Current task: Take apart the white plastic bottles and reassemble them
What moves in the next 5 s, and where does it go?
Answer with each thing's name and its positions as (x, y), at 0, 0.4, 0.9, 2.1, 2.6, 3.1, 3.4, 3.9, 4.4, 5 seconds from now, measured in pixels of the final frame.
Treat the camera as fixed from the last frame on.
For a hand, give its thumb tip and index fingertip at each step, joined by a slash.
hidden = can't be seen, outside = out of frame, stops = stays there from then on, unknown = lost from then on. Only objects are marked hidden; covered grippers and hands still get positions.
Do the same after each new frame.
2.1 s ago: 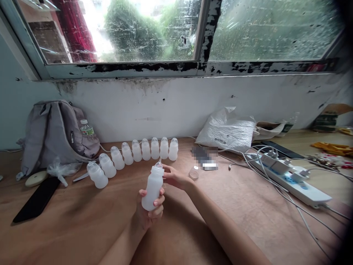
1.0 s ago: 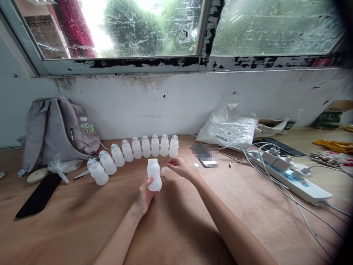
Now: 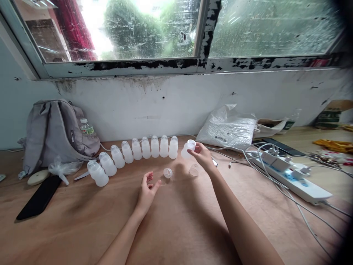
white plastic screw ring: (168, 174) (168, 174) (168, 174) (143, 178) (133, 178) (130, 179) (130, 179) (133, 177) (131, 176) (128, 177)
clear silicone nipple: (168, 172) (168, 172) (168, 172) (160, 175) (156, 177) (155, 178) (155, 177) stops
left hand: (159, 180)/(153, 174) (161, 183)/(156, 176) (161, 185)/(156, 174) (144, 176)/(146, 181) (132, 172)/(135, 180) (127, 172)/(130, 180) (126, 174)/(129, 180) (130, 171)/(129, 171) (135, 174)/(133, 168) (131, 176)/(132, 170)
right hand: (188, 150)/(191, 144) (187, 154)/(191, 146) (170, 175)/(172, 178) (162, 177)/(157, 175) (161, 179)/(155, 173) (158, 177)/(156, 174) (158, 177)/(156, 174) (160, 175)/(158, 173) (161, 175)/(158, 173) (164, 172)/(159, 167)

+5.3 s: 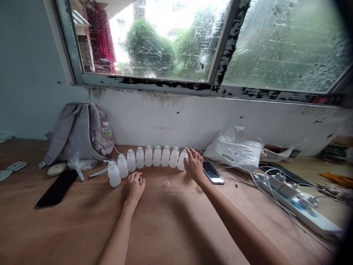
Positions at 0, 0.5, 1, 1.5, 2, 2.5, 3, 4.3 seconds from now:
white plastic baby bottle body: (182, 161) (181, 176) (181, 203) (172, 210) (162, 192) (165, 192) (177, 204) (174, 201)
white plastic screw ring: (184, 155) (189, 172) (189, 194) (186, 198) (167, 178) (169, 178) (185, 194) (185, 188)
clear silicone nipple: hidden hidden hidden (191, 192) (170, 171) (170, 172) hidden (189, 185)
clear plastic bottle cap: (185, 152) (192, 172) (194, 191) (196, 192) (193, 182) (195, 184) stops
left hand: (142, 179)/(143, 174) (162, 186)/(161, 177) (184, 213)/(183, 194) (177, 204)/(188, 211) (166, 186)/(173, 183) (169, 189)/(174, 190) (184, 213)/(182, 207) (172, 193)/(181, 199)
right hand: (185, 160)/(184, 151) (187, 173)/(188, 166) (189, 187)/(189, 189) (197, 188)/(193, 188) (196, 182)/(198, 177) (197, 183)/(197, 177) (181, 190)/(178, 191) (192, 183)/(190, 181)

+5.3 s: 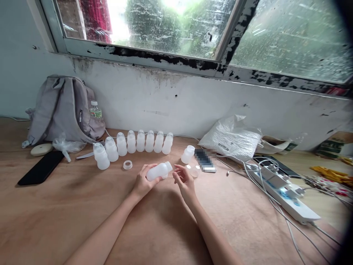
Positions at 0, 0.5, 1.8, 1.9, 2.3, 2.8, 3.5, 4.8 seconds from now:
white plastic baby bottle body: (159, 172) (178, 150) stops
white plastic screw ring: (164, 176) (164, 176) (156, 178) (156, 178) (155, 176) (147, 166) (140, 166) (136, 165)
clear silicone nipple: (169, 171) (163, 171) (158, 175) (158, 175) (159, 174) (162, 165) (165, 169) (162, 169)
left hand: (160, 177)/(157, 166) (157, 177)/(157, 174) (159, 184)/(161, 172) (160, 184)/(161, 173) (157, 181)/(159, 174) (150, 169)/(147, 163) (142, 169)/(140, 161) (143, 169)/(141, 161)
right hand: (175, 173)/(175, 167) (185, 148)/(184, 148) (157, 174)/(161, 179) (157, 174)/(161, 179) (159, 173)/(162, 178) (165, 169)/(162, 168) (165, 170)/(165, 168) (170, 139)/(171, 131)

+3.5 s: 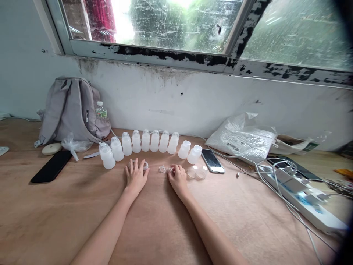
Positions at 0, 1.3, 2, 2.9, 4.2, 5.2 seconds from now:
white plastic baby bottle body: (173, 145) (173, 145) (164, 174) (164, 185) (156, 186) (150, 187)
white plastic screw ring: (175, 138) (175, 138) (167, 159) (168, 168) (158, 168) (157, 167)
clear silicone nipple: hidden hidden hidden (168, 163) (157, 160) (158, 162)
clear plastic bottle cap: (175, 135) (175, 135) (169, 153) (183, 161) (185, 170) (185, 170)
left hand: (147, 169)/(144, 161) (148, 169)/(146, 161) (167, 177)/(160, 162) (170, 182)/(175, 178) (158, 185)/(163, 183) (147, 182)/(154, 186)
right hand: (170, 171)/(170, 168) (175, 139)/(177, 131) (166, 156)/(165, 150) (184, 164)/(180, 159) (151, 162)/(150, 163) (159, 160)/(157, 159)

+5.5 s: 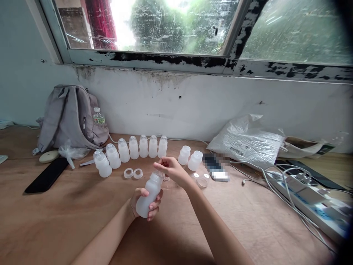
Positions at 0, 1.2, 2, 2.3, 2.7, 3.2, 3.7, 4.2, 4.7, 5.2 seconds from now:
white plastic baby bottle body: (148, 198) (151, 203) (153, 202) (151, 205) (150, 180) (147, 175) (163, 169) (175, 151) stops
white plastic screw ring: (157, 178) (162, 184) (162, 182) (161, 174) (168, 178) (165, 191) (165, 191) (165, 194) (151, 178) (152, 181)
clear silicone nipple: (159, 172) (166, 177) (166, 176) (165, 169) (170, 173) (166, 189) (166, 189) (166, 193) (153, 177) (155, 180)
left hand: (147, 193)/(156, 198) (152, 201)/(160, 207) (154, 201)/(162, 204) (152, 204)/(162, 208) (150, 178)/(157, 177) (149, 175)/(150, 171) (159, 183)/(155, 170) (168, 201)/(167, 189) (153, 182)/(152, 172) (154, 183)/(156, 174)
right hand: (154, 164)/(161, 170) (165, 167)/(174, 174) (164, 169)/(168, 173) (167, 163)/(169, 167) (173, 171)/(173, 176) (166, 175)/(164, 174) (169, 160)/(169, 162) (176, 146)/(177, 148) (172, 148)/(172, 148) (157, 180)/(154, 179)

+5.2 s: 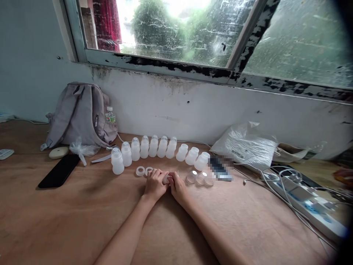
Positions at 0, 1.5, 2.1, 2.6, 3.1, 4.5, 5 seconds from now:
white plastic screw ring: (166, 179) (159, 172) (159, 172) (156, 171) stops
clear silicone nipple: (168, 177) (182, 177) (179, 176) stops
left hand: (167, 181)/(169, 172) (160, 175)/(158, 166) (160, 176)/(157, 166) (157, 174)/(155, 166) (169, 180)/(170, 180) (172, 185)/(174, 180) (172, 186)/(173, 180)
right hand: (170, 178)/(167, 177) (185, 175)/(182, 175) (182, 174)/(179, 173) (183, 176)/(181, 171) (182, 178)/(179, 177) (179, 179)/(175, 179) (179, 179)/(175, 180)

